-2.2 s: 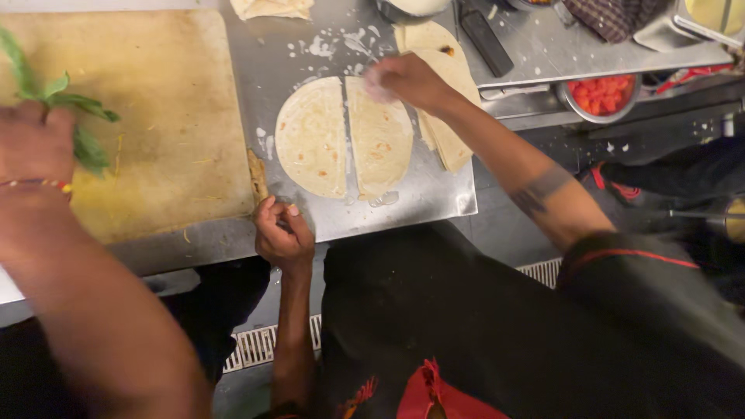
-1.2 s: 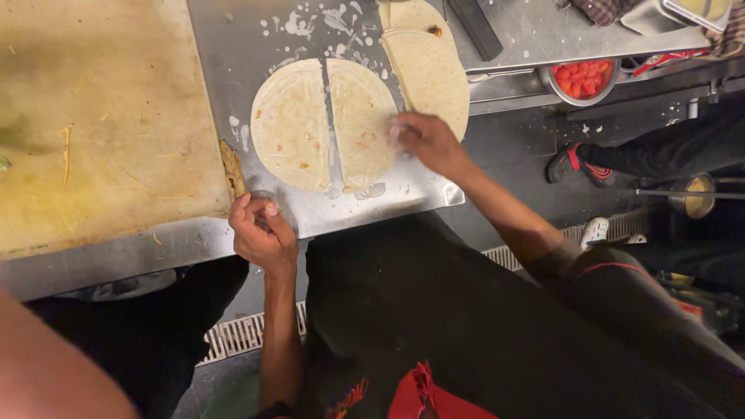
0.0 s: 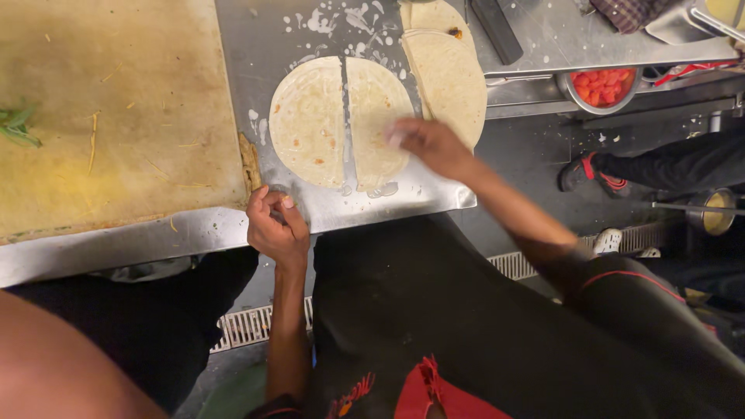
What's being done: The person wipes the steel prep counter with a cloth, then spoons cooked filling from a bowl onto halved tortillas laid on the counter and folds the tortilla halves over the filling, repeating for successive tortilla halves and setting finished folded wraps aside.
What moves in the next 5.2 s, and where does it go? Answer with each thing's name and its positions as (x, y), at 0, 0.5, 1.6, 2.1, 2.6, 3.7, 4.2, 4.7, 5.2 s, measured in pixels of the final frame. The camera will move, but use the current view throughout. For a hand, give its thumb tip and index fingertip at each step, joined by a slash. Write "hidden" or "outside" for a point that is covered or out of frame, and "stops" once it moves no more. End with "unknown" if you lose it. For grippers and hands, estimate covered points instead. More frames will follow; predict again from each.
left hand: (286, 195)/(263, 186) (283, 193)/(260, 185) (499, 10)/outside outside outside outside outside outside outside
right hand: (391, 140)/(382, 129) outside outside outside outside outside (560, 15)/outside (568, 15)/outside (582, 12)/(569, 1)

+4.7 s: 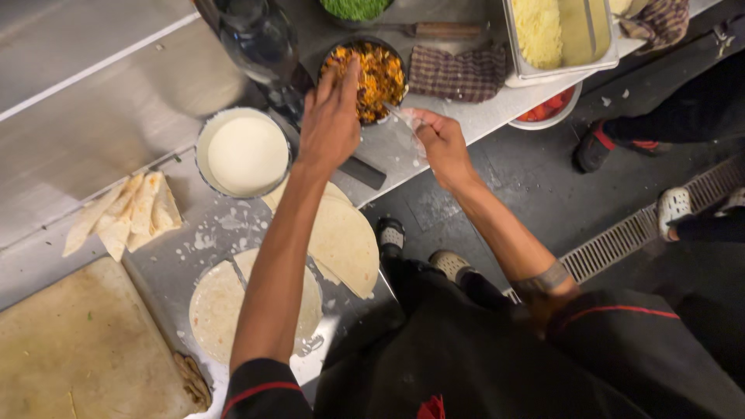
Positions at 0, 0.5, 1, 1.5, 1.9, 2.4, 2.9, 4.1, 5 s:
tortilla half: (247, 265) (247, 265) (247, 265) (247, 265) (247, 265) (247, 265) (247, 265) (247, 265) (294, 341)
metal spoon: (396, 112) (401, 116) (353, 251) (317, 294) (316, 302) (309, 306) (319, 284) (405, 128) (405, 128)
left hand: (346, 111)/(349, 57) (342, 118)/(333, 62) (236, 289)/(213, 271) (299, 306)/(274, 294) (297, 302)/(265, 292) (312, 302)/(280, 289) (308, 310)/(273, 294) (285, 361)/(247, 356) (291, 377)/(289, 361)
right hand: (417, 129)/(401, 114) (423, 129)/(408, 122) (390, 264)/(372, 252) (359, 300)/(333, 291) (360, 310)/(330, 301) (345, 319)/(326, 305) (358, 300)/(335, 283) (292, 256)/(275, 230) (330, 338)/(315, 339)

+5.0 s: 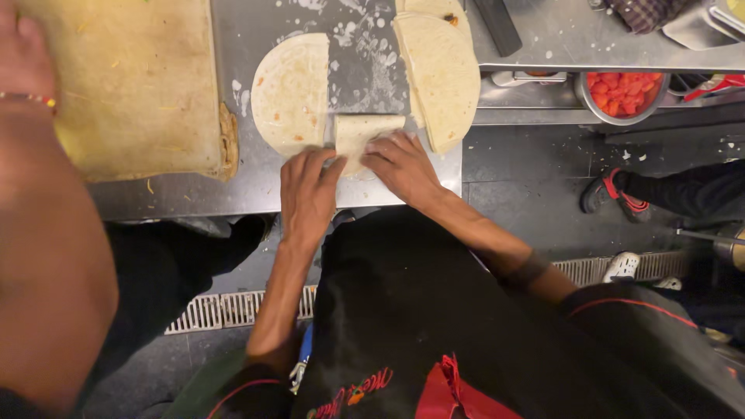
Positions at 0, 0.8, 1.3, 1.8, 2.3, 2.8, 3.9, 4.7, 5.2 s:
left hand: (335, 174)/(343, 157) (343, 177)/(343, 162) (385, 178)/(375, 152) (397, 172)/(387, 143) (405, 176)/(393, 141) (411, 170)/(399, 137) (377, 166)/(355, 139) (373, 165)/(352, 143) (364, 177)/(346, 157)
right hand: (376, 169)/(365, 159) (389, 169)/(370, 154) (406, 162)/(387, 151) (414, 143)/(395, 130) (421, 129)/(402, 116) (421, 135)/(401, 118) (373, 134)/(349, 129) (371, 132)/(350, 125) (364, 140)/(343, 136)

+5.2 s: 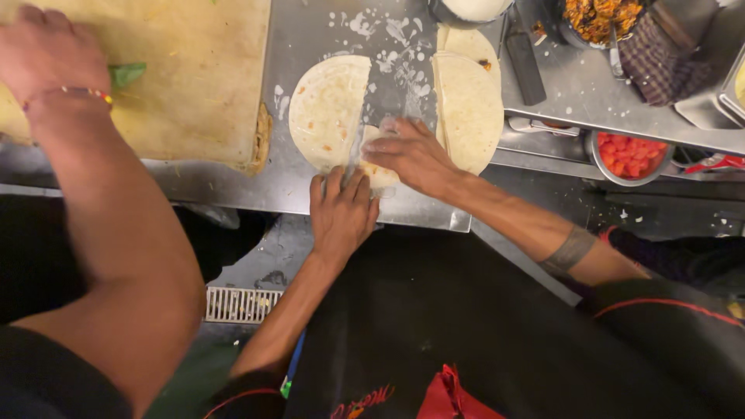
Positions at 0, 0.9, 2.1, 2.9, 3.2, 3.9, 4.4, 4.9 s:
tortilla half: (377, 166) (374, 156) (397, 135) (395, 149) (390, 153) (415, 160) (426, 159) (426, 170)
left hand: (378, 199)/(364, 177) (351, 204)/(341, 178) (378, 155)/(360, 122) (393, 165)/(376, 133) (395, 168)/(373, 131) (414, 175)/(405, 143) (432, 170)/(425, 149) (438, 177)/(427, 157)
right hand: (384, 164)/(364, 156) (388, 163)/(390, 138) (428, 154)/(426, 148) (433, 166)/(434, 154) (447, 162)/(452, 155) (449, 175)/(446, 140) (433, 146)/(434, 137) (423, 147)/(421, 138)

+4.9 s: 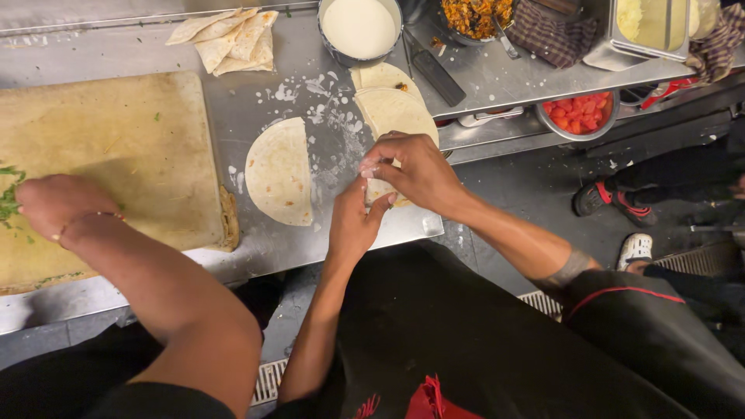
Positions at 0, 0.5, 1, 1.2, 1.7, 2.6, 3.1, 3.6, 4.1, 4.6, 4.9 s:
tortilla half: (381, 190) (320, 114) (264, 28) stops
metal spoon: (503, 36) (503, 36) (503, 36) (503, 36) (503, 36) (513, 8) (484, 36) (501, 41) (506, 37) (492, 52) (353, 146)
left hand: (396, 193)/(382, 179) (317, 116)/(306, 101) (277, 75)/(232, 55) (267, 159)/(252, 148) (258, 254)/(238, 246) (455, 95)/(425, 53) (460, 45)/(418, 9) (450, 78)/(415, 35) (308, 194)/(282, 174) (288, 214)/(270, 197) (278, 211)/(266, 198)
right hand: (371, 171)/(367, 165) (421, 138)/(413, 105) (459, 141)/(455, 120) (432, 125)/(426, 101) (412, 53)/(417, 45) (537, 23)/(527, 4) (503, 49)/(487, 35) (512, 56)/(502, 44) (513, 52)/(504, 42) (505, 74)/(496, 62) (384, 160)/(368, 146)

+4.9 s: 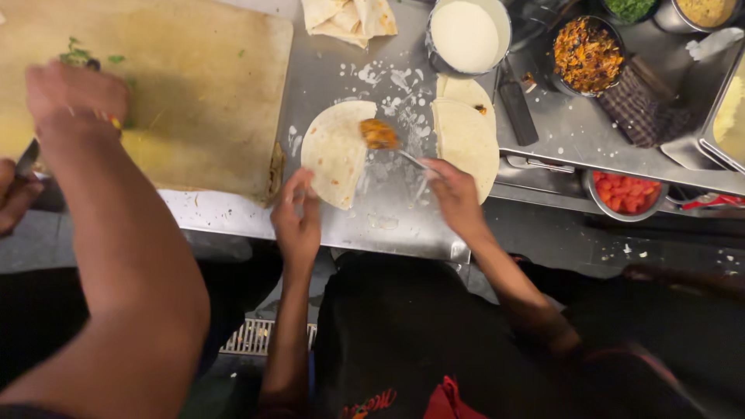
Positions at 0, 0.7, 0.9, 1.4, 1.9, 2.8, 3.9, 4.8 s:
metal spoon: (406, 155) (362, 160) (360, 163) (361, 159) (380, 160) (577, 92) (365, 173) (599, 99)
left hand: (311, 192)/(304, 175) (336, 166)/(320, 137) (334, 170)/(316, 139) (333, 174)/(313, 138) (331, 192)/(311, 159) (398, 187)/(385, 150) (326, 184)/(304, 147) (344, 201)/(302, 169)
right hand: (430, 180)/(421, 160) (392, 182)/(379, 164) (389, 181)/(375, 165) (395, 187)/(380, 166) (399, 190)/(392, 171) (587, 107)/(579, 94) (400, 197)/(383, 177) (597, 115)/(600, 97)

